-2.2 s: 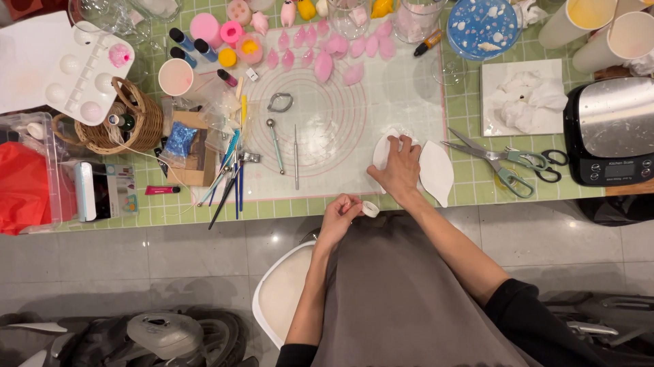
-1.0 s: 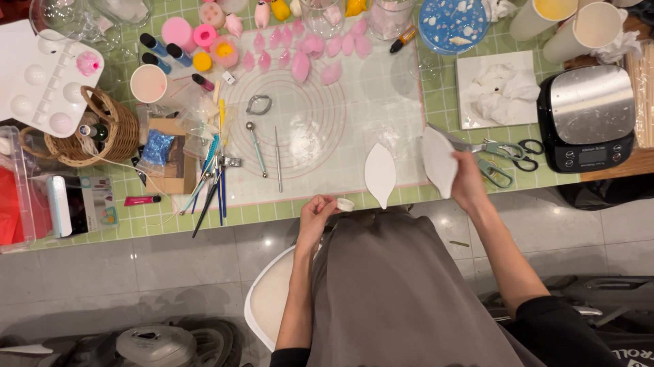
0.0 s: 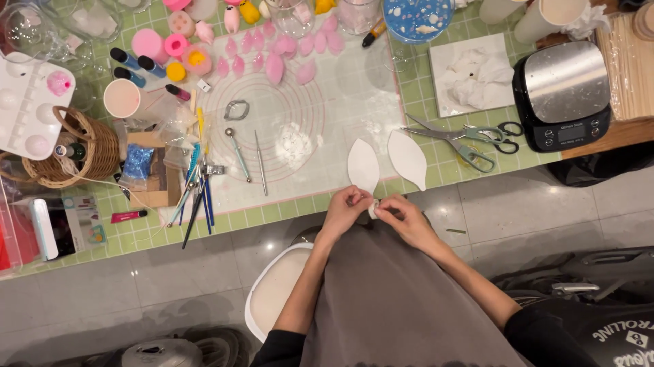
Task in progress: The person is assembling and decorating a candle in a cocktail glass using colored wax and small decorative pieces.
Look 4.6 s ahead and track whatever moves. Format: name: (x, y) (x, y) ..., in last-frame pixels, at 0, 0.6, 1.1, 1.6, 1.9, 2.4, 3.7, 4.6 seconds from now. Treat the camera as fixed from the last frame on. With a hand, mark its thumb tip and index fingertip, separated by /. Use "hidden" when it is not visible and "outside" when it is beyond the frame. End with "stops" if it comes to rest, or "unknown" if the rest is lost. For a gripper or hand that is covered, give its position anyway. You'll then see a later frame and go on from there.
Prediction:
small white tape roll: (374, 209) (377, 213) (389, 200) (395, 183) hidden hidden hidden hidden
left hand: (369, 201)/(352, 204) (365, 197)/(347, 198) (371, 194)/(358, 194) (378, 184)/(362, 188) (373, 180)/(364, 180) (368, 178)/(358, 182) (352, 172)/(343, 175) (351, 162)/(342, 161)
right hand: (378, 214)/(378, 208) (377, 212)/(380, 230) (379, 200)/(393, 207) (385, 185)/(399, 185) (381, 183)/(399, 181) (380, 181)/(400, 181) (364, 171)/(385, 165) (366, 166)/(388, 166)

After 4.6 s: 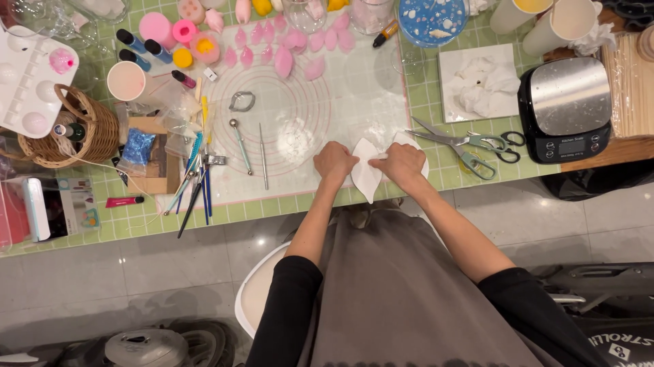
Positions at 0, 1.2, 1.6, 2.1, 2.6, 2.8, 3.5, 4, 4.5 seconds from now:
small white tape roll: hidden (380, 187) (395, 186) hidden hidden hidden hidden hidden hidden
left hand: (356, 160)/(347, 158) (354, 184)/(345, 184) (364, 177)/(358, 177) (408, 149)/(404, 145) (417, 156)/(408, 150) (411, 163)/(409, 156) (411, 124)/(403, 122) (405, 120)/(396, 113) (401, 122)/(394, 115)
right hand: (371, 165)/(393, 166) (368, 192)/(387, 193) (379, 186)/(397, 193) (427, 160)/(451, 170) (434, 165)/(458, 177) (429, 171)/(454, 179) (423, 133)/(445, 141) (421, 126)/(444, 133) (420, 129)/(443, 133)

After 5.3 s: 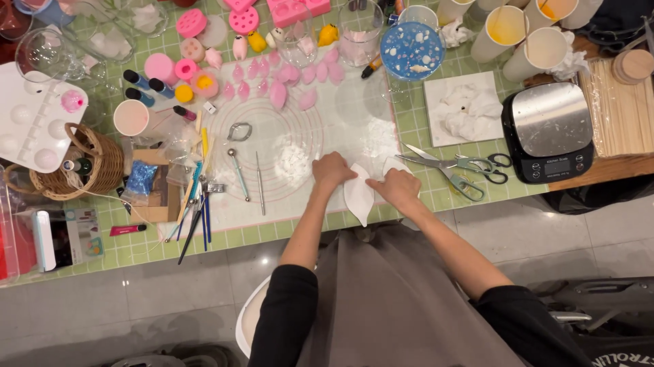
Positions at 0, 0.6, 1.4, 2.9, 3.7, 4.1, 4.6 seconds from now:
small white tape roll: hidden hidden hidden (388, 216) (511, 155) (584, 141) outside
left hand: (356, 177)/(346, 172) (354, 175)/(352, 171) (387, 167)/(386, 164) (378, 204)/(391, 199) (466, 169)/(468, 157) (565, 120)/(560, 116) outside
right hand: (367, 184)/(390, 189) (369, 179)/(392, 186) (405, 176)/(428, 186) (396, 212)/(389, 208) (498, 158)/(503, 142) (642, 118)/(648, 109) outside

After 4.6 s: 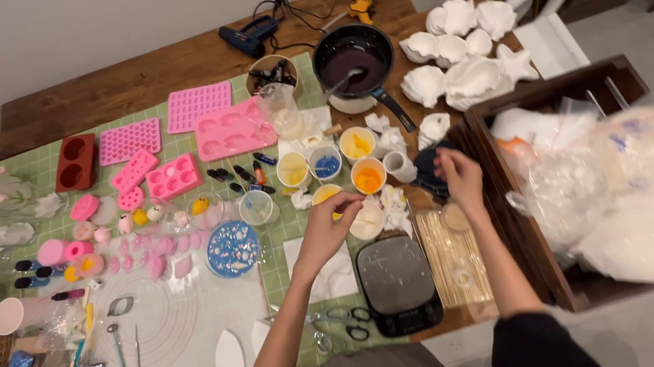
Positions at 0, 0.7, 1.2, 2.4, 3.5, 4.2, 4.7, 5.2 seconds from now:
black saucepan of purple wax: (353, 61) (353, 61) (353, 61) (353, 61) (344, 58) (345, 61) (351, 67) (367, 111)
metal spoon: (342, 83) (342, 83) (342, 83) (342, 83) (336, 81) (342, 81) (333, 89) (335, 136)
left hand: (360, 206)/(361, 201) (338, 125)/(342, 124) (330, 117)/(335, 117) (327, 117)/(331, 116) (314, 114)/(309, 94) (316, 106)/(318, 95) (311, 92)/(311, 93) (292, 131)/(296, 135)
right hand: (444, 157)/(438, 153) (383, 106)/(377, 111) (388, 104)/(386, 103) (371, 108)/(384, 110) (386, 108)/(378, 126) (377, 108)/(382, 121) (381, 117)/(384, 131) (409, 172)/(410, 188)

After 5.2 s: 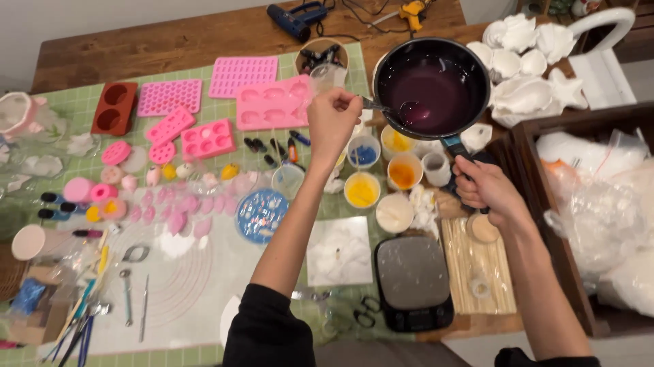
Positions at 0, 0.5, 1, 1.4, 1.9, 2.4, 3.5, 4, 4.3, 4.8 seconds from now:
black saucepan of purple wax: (431, 89) (350, 229) (289, 319) (263, 336) (290, 292) (314, 258) (316, 251) stops
metal spoon: (392, 110) (317, 235) (276, 326) (250, 348) (281, 302) (309, 272) (323, 254) (331, 253) stops
left hand: (357, 96)/(358, 101) (264, 225)/(265, 226) (227, 326)/(228, 326) (202, 359)/(199, 362) (234, 320)/(232, 324) (271, 286)/(268, 290) (281, 273)/(277, 279) (229, 292)/(233, 296) (156, 300)/(167, 303) (173, 333)/(173, 330)
right hand: (461, 156)/(458, 172) (410, 303)/(409, 324) outside outside (312, 362)/outside (342, 321)/(344, 338) (374, 292)/(383, 285) (325, 309)/(321, 296) (341, 321)/(353, 307) (239, 337)/(238, 316)

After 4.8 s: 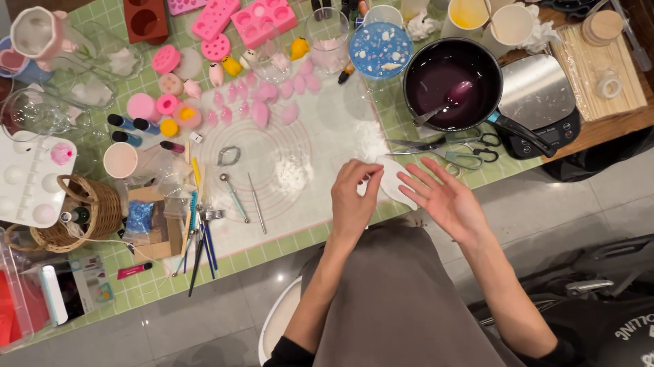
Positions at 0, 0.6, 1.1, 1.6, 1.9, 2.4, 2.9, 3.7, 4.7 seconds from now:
left hand: (381, 172)/(380, 168) (384, 170)/(386, 169) (389, 160)/(387, 158) (396, 112)/(393, 111) (379, 72)/(376, 68) (375, 76)/(375, 70) (374, 75)/(367, 66) (309, 173)/(323, 184) (328, 210)/(314, 192)
right hand: (440, 168)/(421, 158) (449, 147)/(413, 140) (434, 126)/(404, 123) (455, 78)/(415, 83) (470, 68)/(428, 74) (496, 82)/(458, 85) (497, 85)/(458, 88) (387, 186)/(376, 187) (388, 187)/(358, 185)

